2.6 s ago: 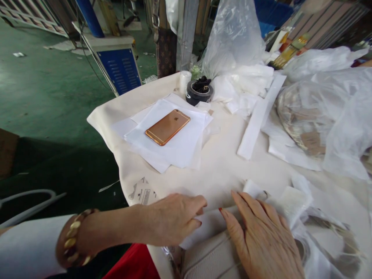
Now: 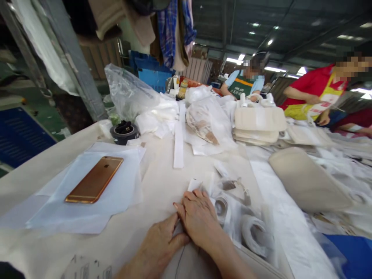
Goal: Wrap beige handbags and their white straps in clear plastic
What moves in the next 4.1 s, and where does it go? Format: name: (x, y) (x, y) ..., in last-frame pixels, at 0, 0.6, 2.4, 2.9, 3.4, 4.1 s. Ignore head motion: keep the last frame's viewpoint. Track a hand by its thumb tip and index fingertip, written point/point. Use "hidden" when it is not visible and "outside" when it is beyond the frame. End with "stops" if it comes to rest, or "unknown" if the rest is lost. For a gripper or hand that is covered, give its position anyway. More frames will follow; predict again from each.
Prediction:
beige handbag with taped plastic band and wrapped straps: (212, 260) (217, 271) (353, 119) (301, 131) (322, 126) (322, 126)
beige handbag with coiled white straps: (308, 181) (308, 181) (308, 181) (308, 181) (308, 181) (290, 200)
left hand: (185, 234)/(184, 224) (192, 229)/(181, 224) (340, 104)/(323, 102) unknown
right hand: (179, 203)/(181, 208) outside/(287, 255) outside (326, 127)/(324, 133) outside outside/(356, 204)

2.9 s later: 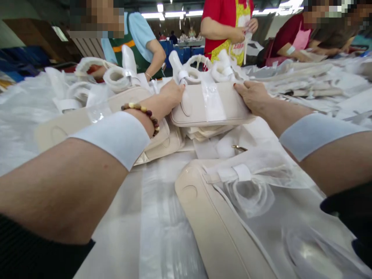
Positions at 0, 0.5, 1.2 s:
beige handbag with taped plastic band and wrapped straps: (212, 101) (216, 94) (216, 94)
beige handbag with coiled white straps: (250, 221) (250, 221) (243, 248)
right hand: (232, 85)/(236, 94) outside outside/(311, 258)

